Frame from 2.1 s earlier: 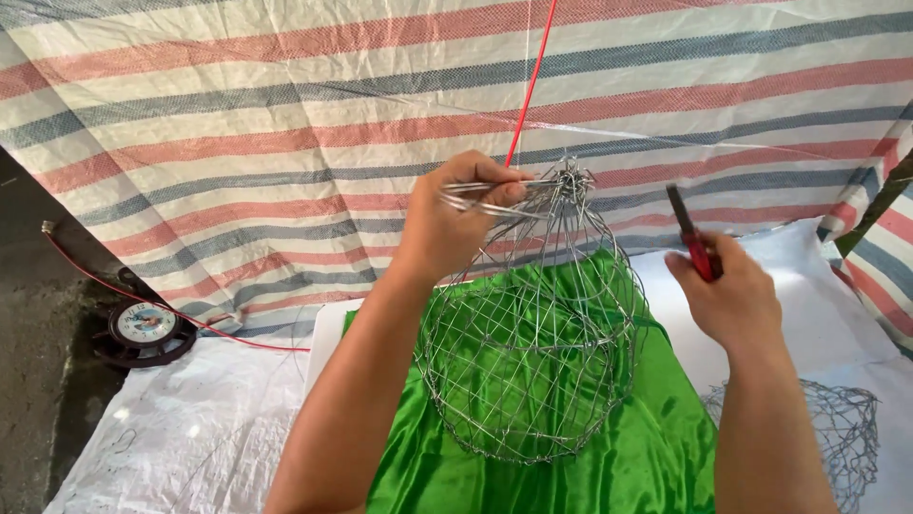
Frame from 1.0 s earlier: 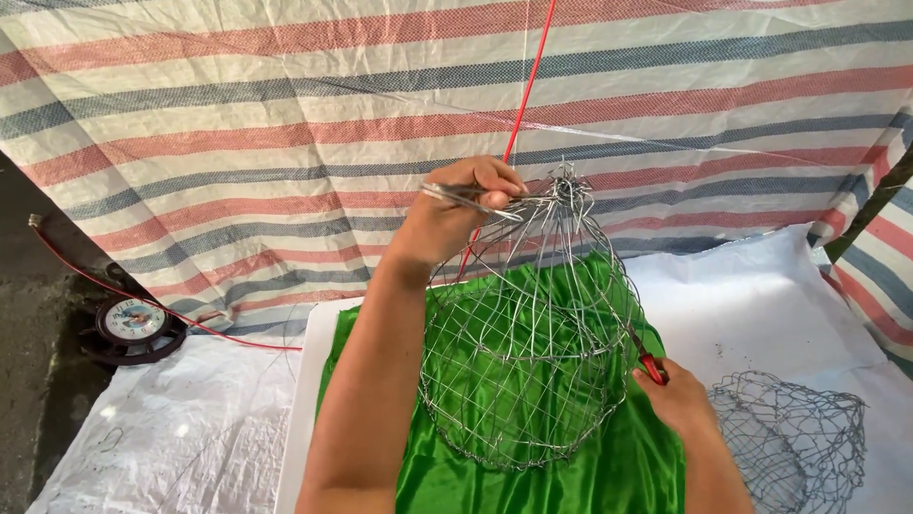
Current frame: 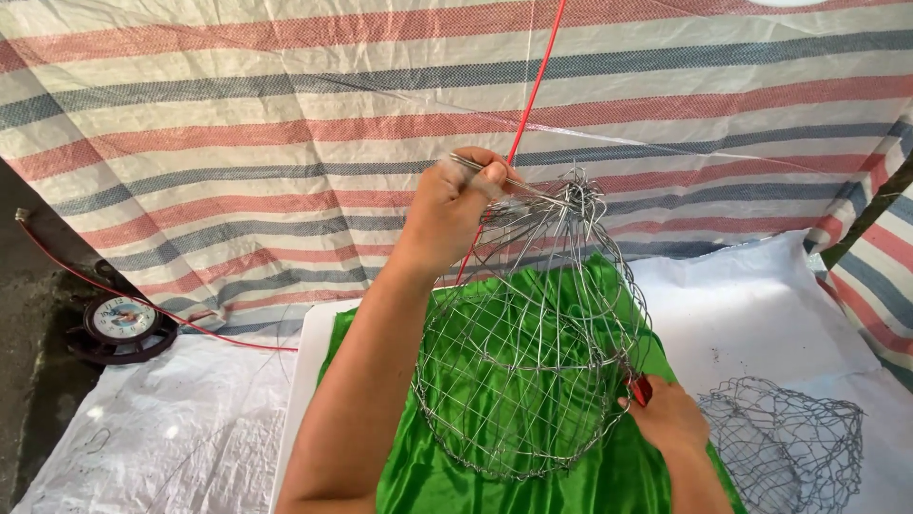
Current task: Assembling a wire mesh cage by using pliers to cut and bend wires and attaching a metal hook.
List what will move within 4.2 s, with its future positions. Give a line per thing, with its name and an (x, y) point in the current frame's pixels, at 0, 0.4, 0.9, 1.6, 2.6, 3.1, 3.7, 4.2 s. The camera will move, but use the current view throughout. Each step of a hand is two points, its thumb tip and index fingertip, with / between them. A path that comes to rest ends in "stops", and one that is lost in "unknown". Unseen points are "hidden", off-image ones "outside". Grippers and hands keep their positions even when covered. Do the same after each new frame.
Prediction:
bent wire hook: (482, 171) (488, 160) (482, 171) (449, 214) (657, 273) (588, 314) (579, 403) (583, 438)
left hand: (500, 169)/(520, 186) (504, 167)/(513, 171) (500, 171)/(508, 175) (478, 207)/(487, 222) (601, 324)/(595, 274) (542, 410)/(544, 402) (563, 469)/(558, 469) (565, 479)/(568, 478)
right hand: (620, 396)/(641, 391) (665, 356)/(672, 337) (585, 194)/(557, 186) (580, 190)/(555, 197) (645, 264)/(618, 250) (676, 370)/(716, 295) (563, 500)/(560, 499) (578, 498)/(588, 513)

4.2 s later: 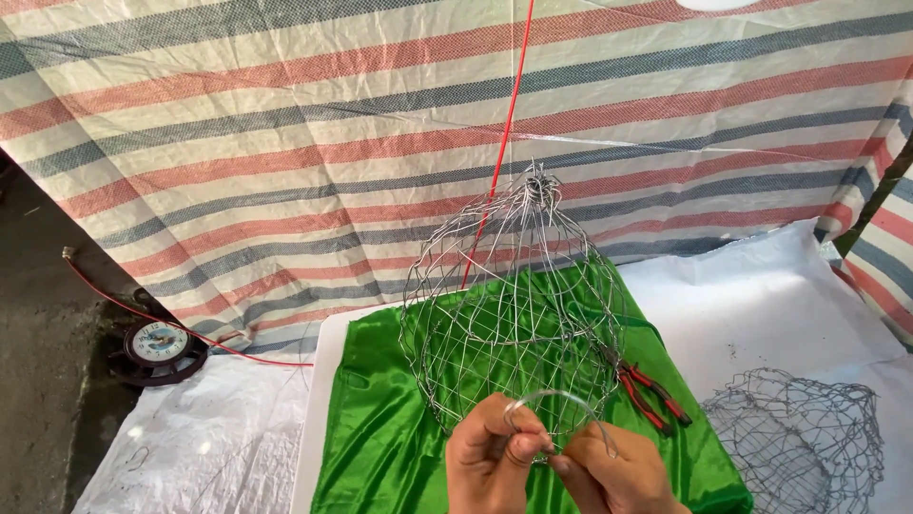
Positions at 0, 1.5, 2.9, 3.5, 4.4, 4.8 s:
bent wire hook: (556, 400) (510, 431) (549, 456) (507, 346) (583, 216) (617, 118)
left hand: (536, 431)/(540, 431) (564, 447)/(562, 448) (584, 504)/(576, 503) (522, 394)/(523, 401) (597, 266)/(586, 261) (515, 197)/(492, 143)
right hand: (556, 455)/(568, 471) (576, 454)/(562, 459) (592, 404)/(585, 426) (568, 367)/(552, 351) (590, 259)/(580, 262) (575, 199)/(575, 194)

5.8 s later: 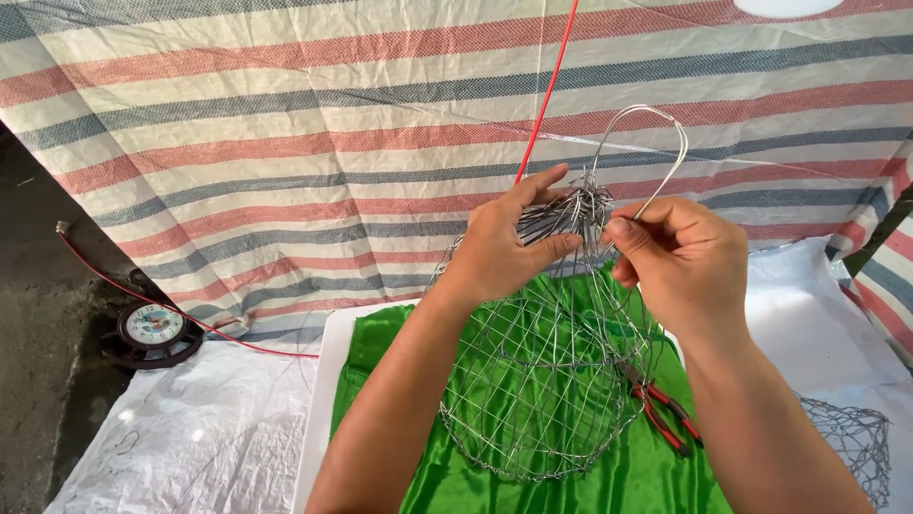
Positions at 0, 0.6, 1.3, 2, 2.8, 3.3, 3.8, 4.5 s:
bent wire hook: (649, 140) (655, 153) (652, 152) (654, 158) (669, 164) (663, 159) (670, 149) (682, 117)
domed wire mesh cage: (542, 343) (537, 343) (529, 345) (531, 343) (522, 342) (518, 344) (523, 345) (535, 342)
left hand: (580, 240)/(562, 163) (579, 239)/(560, 158) (577, 238)/(560, 164) (582, 245)/(564, 170) (580, 255)/(571, 177) (583, 257)/(567, 174) stops
right hand: (612, 221)/(619, 227) (616, 224)/(632, 226) (609, 223)/(628, 228) (599, 233)/(618, 235) (598, 236)/(619, 235) (598, 233)/(615, 234) (621, 223)/(644, 225) (632, 212)/(654, 208)

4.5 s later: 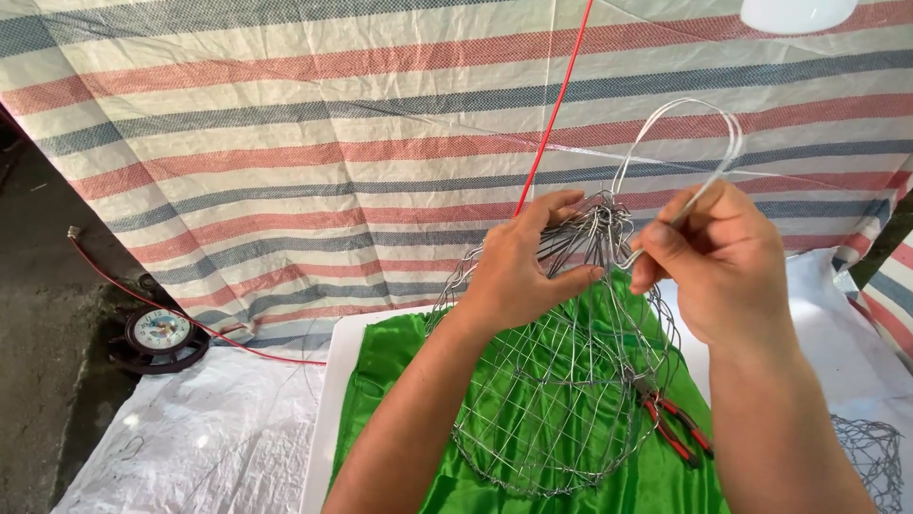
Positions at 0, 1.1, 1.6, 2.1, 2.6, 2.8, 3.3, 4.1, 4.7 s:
bent wire hook: (696, 136) (689, 108) (653, 100) (613, 109) (617, 108) (615, 101) (618, 101) (647, 107) (658, 105)
domed wire mesh cage: (553, 357) (554, 356) (551, 358) (562, 365) (569, 366) stops
left hand: (601, 272)/(580, 194) (597, 274)/(585, 202) (599, 274)/(581, 203) (610, 195)/(618, 160) (615, 189)/(604, 118) (618, 183)/(618, 137) (616, 164)/(608, 173) (606, 151)/(604, 170) (612, 145)/(601, 162)
right hand: (646, 228)/(668, 224) (635, 170)/(657, 174) (599, 178)/(615, 170) (594, 177)/(599, 166) (649, 162)/(646, 160) (598, 202)/(605, 185) (587, 194)/(593, 179) (591, 194)/(599, 192) (611, 194)/(589, 190)

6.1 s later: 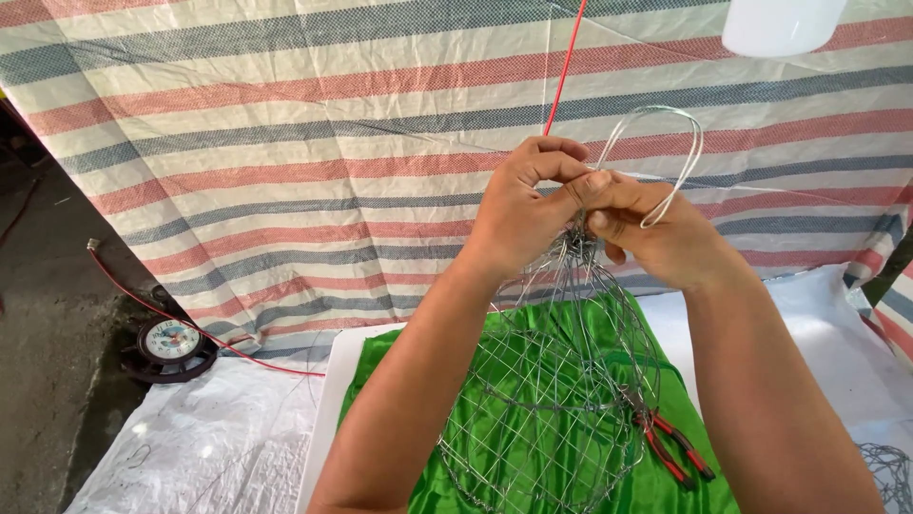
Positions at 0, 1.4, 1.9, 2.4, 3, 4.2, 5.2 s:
red and black pliers: (666, 437) (666, 437) (658, 431) (744, 445) (600, 349) (596, 353) (597, 338)
bent wire hook: (651, 140) (625, 146) (667, 149) (661, 149) (654, 160) (684, 165) (663, 148)
domed wire mesh cage: (548, 388) (547, 390) (556, 395) (559, 392) (537, 399) (544, 409) (543, 410)
left hand: (602, 171)/(596, 178) (576, 206)/(587, 205) (615, 189)/(616, 189) (616, 181)/(611, 189) (606, 183)/(593, 208) (636, 191)/(602, 214) (623, 180)/(584, 215)
right hand: (593, 218)/(575, 207) (698, 332)/(699, 330) (642, 451)/(663, 419) (785, 478)/(699, 424) (591, 370)/(545, 324) (610, 349)/(538, 325) (593, 323)/(538, 315)

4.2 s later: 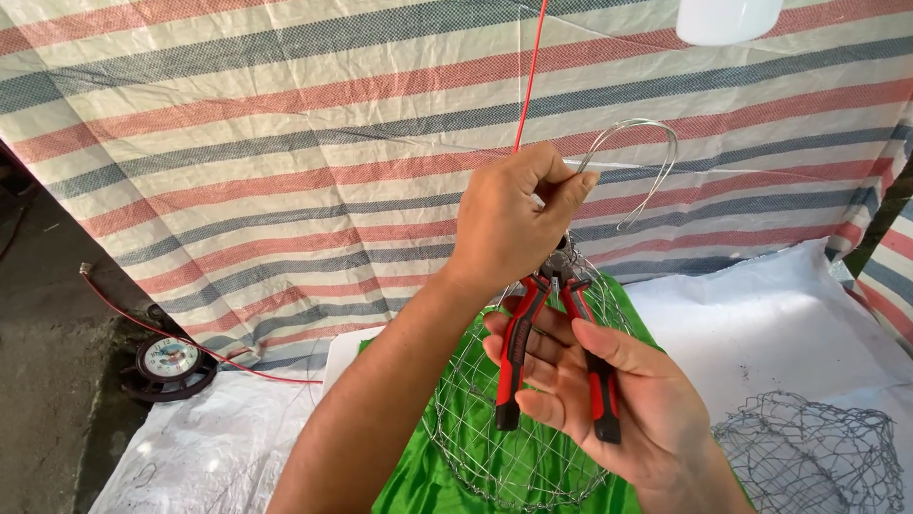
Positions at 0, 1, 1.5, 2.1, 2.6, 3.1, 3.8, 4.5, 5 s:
red and black pliers: (556, 326) (558, 313) (560, 312) (568, 315) (549, 320) (561, 327) (558, 308) (539, 335) (641, 431)
bent wire hook: (629, 148) (613, 135) (616, 137) (621, 142) (606, 130) (607, 131) (614, 135) (603, 128) (588, 128)
domed wire mesh cage: (519, 385) (522, 388) (523, 389) (521, 394) (519, 391) (521, 389) (520, 390) (522, 391) (543, 387)
left hand: (589, 176)/(561, 200) (580, 167)/(546, 202) (581, 169)/(549, 202) (589, 173)/(554, 203) (581, 168)/(557, 190) (580, 170)/(563, 196) (575, 173)/(560, 204) (581, 150)/(602, 143) (584, 109)/(582, 134)
right hand: (576, 324)/(511, 309) (561, 303)/(511, 299) (560, 303)/(515, 302) (554, 308)/(528, 308) (547, 325)/(498, 306) (569, 330)/(507, 304) (561, 298)/(519, 295) (533, 342)/(487, 306) (627, 438)/(577, 398)

